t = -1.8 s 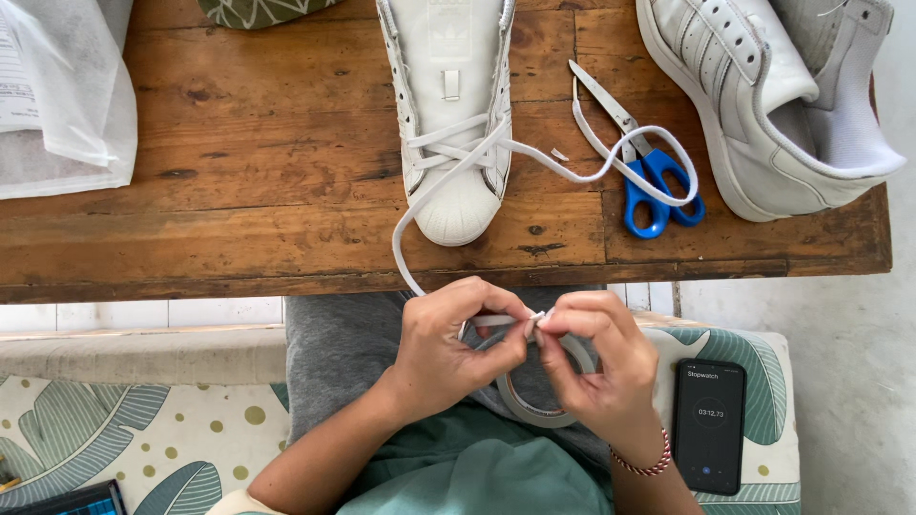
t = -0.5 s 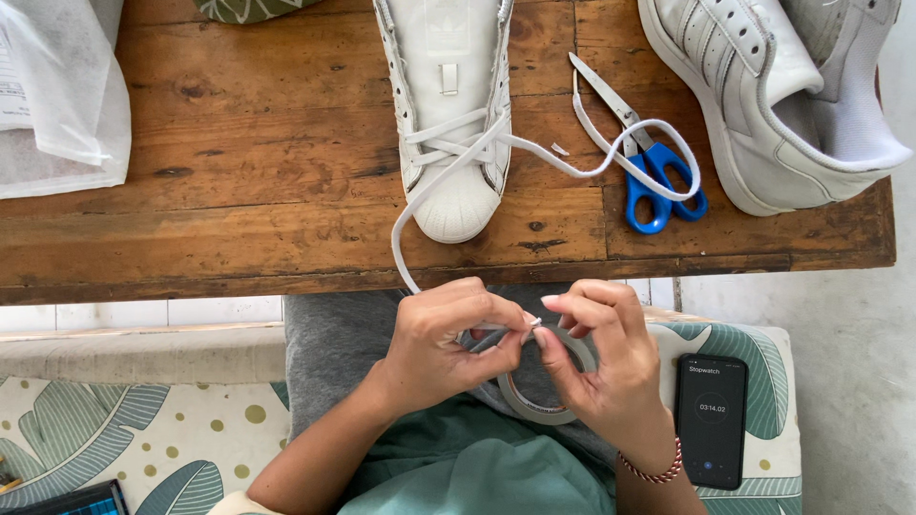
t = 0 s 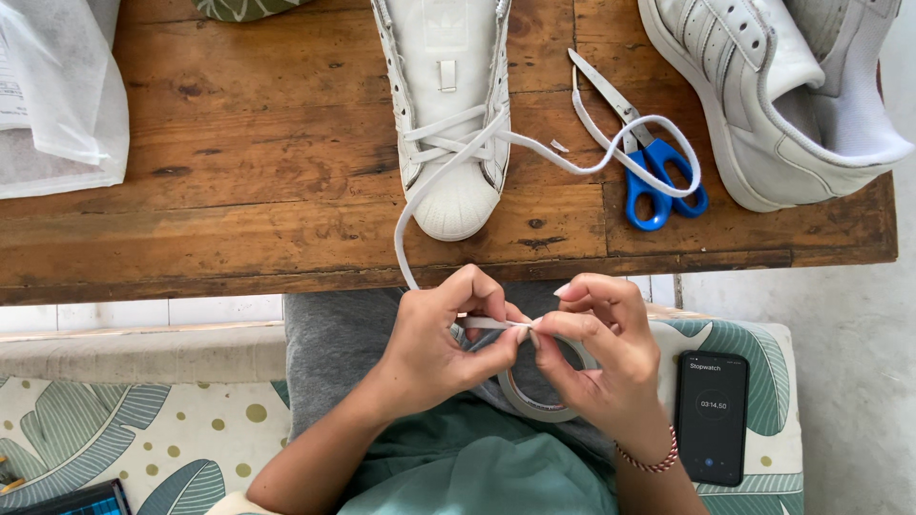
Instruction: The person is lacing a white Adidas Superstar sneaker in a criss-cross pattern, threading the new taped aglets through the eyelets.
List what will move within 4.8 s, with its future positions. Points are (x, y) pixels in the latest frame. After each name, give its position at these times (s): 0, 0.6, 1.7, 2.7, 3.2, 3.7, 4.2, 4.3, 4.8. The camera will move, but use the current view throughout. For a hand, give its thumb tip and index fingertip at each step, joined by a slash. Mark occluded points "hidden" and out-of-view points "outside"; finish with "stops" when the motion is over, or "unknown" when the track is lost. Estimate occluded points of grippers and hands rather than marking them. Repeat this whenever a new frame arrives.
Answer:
white shoelace: (409, 210) (422, 213) (426, 216) (426, 218) stops
left hand: (523, 331)/(492, 323) (521, 331)/(477, 314) (527, 323)/(480, 314) (525, 323)/(514, 302) (517, 319)/(494, 292) (510, 325)/(483, 291) (511, 327)/(478, 304) (509, 328)/(477, 306) (497, 307)/(470, 289)
right hand: (540, 331)/(540, 327) (543, 342)/(534, 339) (546, 332)/(540, 332) (539, 323)/(539, 314) (539, 320)/(533, 322) (535, 339)/(528, 327) (524, 326)/(520, 325) (523, 327)/(523, 327) (524, 327)/(525, 319)

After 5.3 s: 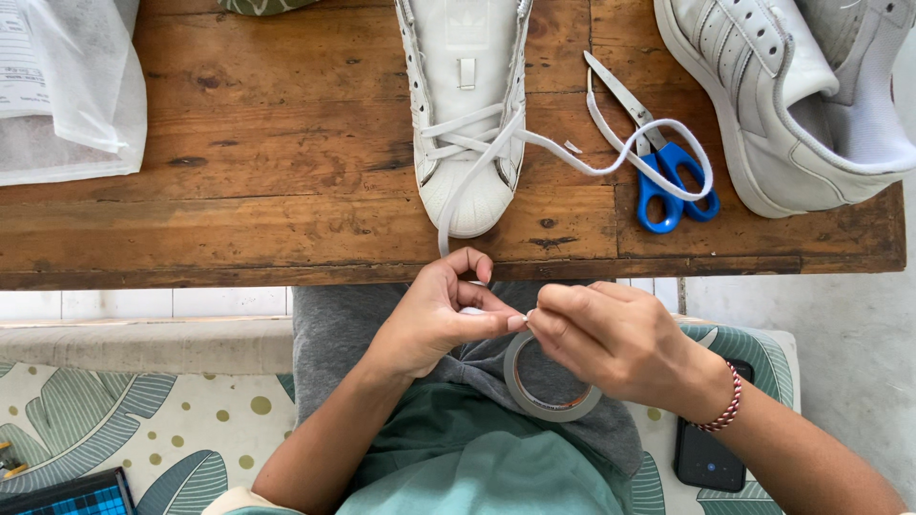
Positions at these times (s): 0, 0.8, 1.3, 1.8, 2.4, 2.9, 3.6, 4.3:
white shoelace: (447, 216) (451, 215) (450, 214) (452, 214) (450, 216) (451, 216) (472, 225) (496, 235)
roll of white tape: (554, 372) (554, 372) (554, 372) (554, 372) (554, 372) (592, 356) (544, 365) (558, 359)
left hand: (522, 324)/(492, 284) (515, 327)/(489, 289) (513, 324)/(487, 291) (521, 328)/(485, 298) (507, 324)/(473, 303) (504, 323)/(450, 315) (496, 335)/(450, 329) (528, 475)/(481, 417)
right hand: (542, 321)/(537, 321) (538, 309)/(533, 305) (531, 317)/(535, 316) (532, 315)/(523, 307) (593, 302)/(596, 300) (598, 375)/(627, 372) (538, 406)/(577, 396) (555, 401)/(525, 356)

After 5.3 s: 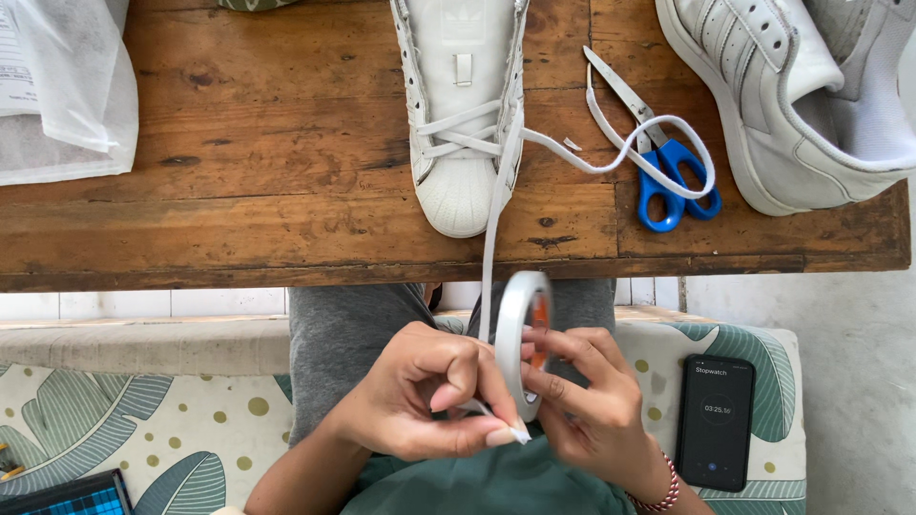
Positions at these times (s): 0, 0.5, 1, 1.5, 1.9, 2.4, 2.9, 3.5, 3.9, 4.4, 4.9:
white shoelace: (490, 236) (494, 237) (502, 236) (510, 234) (516, 234) (513, 234) (522, 234) (519, 234) (517, 232) (510, 235) (496, 234)
roll of white tape: (522, 343) (535, 351) (557, 338) (568, 339) (566, 342) (567, 347) (568, 353) (569, 353) (566, 350) (548, 351) (508, 395)
left hand: (509, 432)/(434, 403) (531, 449)/(457, 421) (559, 414)/(489, 395) (578, 403)/(518, 389) (582, 416)/(522, 402) (587, 420)/(527, 413) (594, 434)/(574, 439) (598, 431)/(543, 431) (595, 431)/(542, 428) (557, 367)/(499, 379) (506, 365)/(455, 380)
right hand: (543, 376)/(518, 377) (556, 371)/(527, 326) (557, 376)/(570, 334) (575, 368)/(581, 349) (578, 377)/(581, 362) (592, 369)/(591, 361) (597, 376)/(598, 378) (609, 376)/(611, 364) (597, 369)/(602, 379) (588, 343)/(578, 352) (536, 369)/(522, 368)

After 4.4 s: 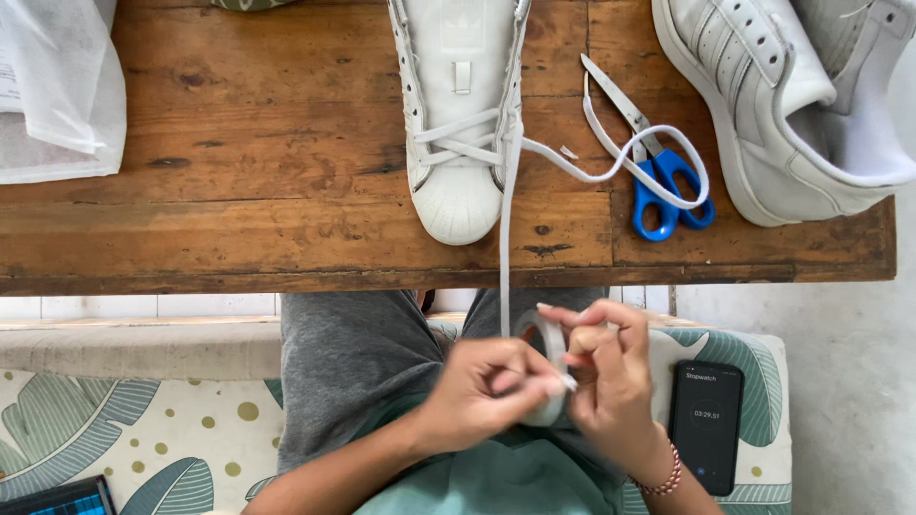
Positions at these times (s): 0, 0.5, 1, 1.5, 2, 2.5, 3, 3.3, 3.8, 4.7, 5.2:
roll of white tape: (541, 360) (501, 403) (497, 408) (502, 408) (506, 407) (507, 410) (510, 403) stops
left hand: (550, 377)/(492, 388) (499, 374)/(448, 389) (480, 381)/(447, 398) (497, 390)/(459, 398) (506, 391)/(465, 401) (511, 399)/(459, 398) (510, 405)/(489, 416) (508, 400)/(461, 392) (506, 415)/(497, 409) (511, 411)/(483, 393) (513, 407)/(473, 383)
right hand: (581, 351)/(570, 360) (529, 376)/(514, 376) (529, 378)/(508, 377) (531, 380)/(515, 378) (530, 395)/(518, 381) (524, 403)/(525, 401) (532, 400)/(531, 404) (546, 408)/(521, 399) (528, 408)/(537, 402) (548, 412)/(537, 405) (532, 416)/(524, 408)

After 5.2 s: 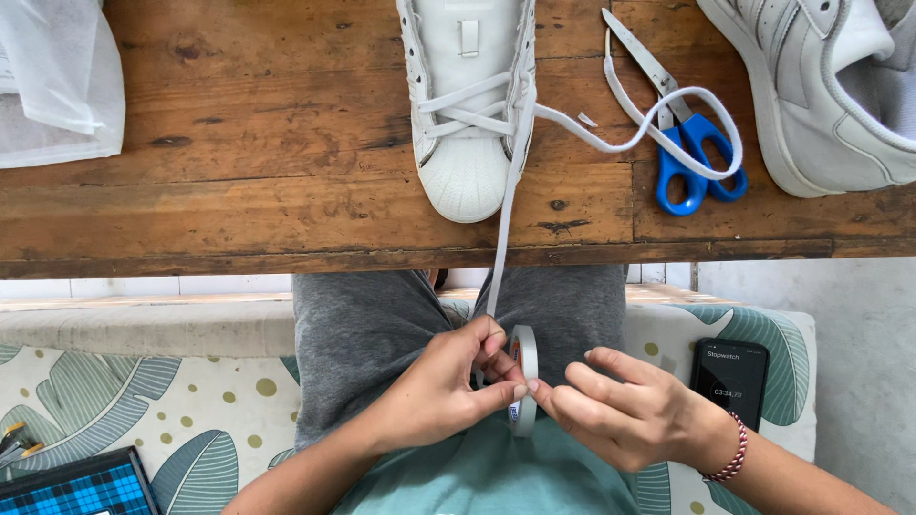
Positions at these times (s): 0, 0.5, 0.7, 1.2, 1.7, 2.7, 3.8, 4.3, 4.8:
roll of white tape: (522, 379) (524, 367) (512, 356) (481, 355) stops
left hand: (528, 388)/(486, 364) (521, 365)/(498, 373) (506, 363)/(479, 359) (480, 345)/(441, 335) (479, 346)/(439, 334) (485, 355)/(442, 343) (491, 369)/(449, 372) (496, 374)/(461, 387) (480, 349)/(443, 350)
right hand: (547, 398)/(539, 390) (555, 393)/(536, 362) (513, 415)/(516, 353) (512, 366)/(498, 349) (499, 364)/(492, 355) (519, 357)/(502, 348) (514, 360)/(517, 357) (515, 378)/(521, 367) (521, 363)/(510, 350)

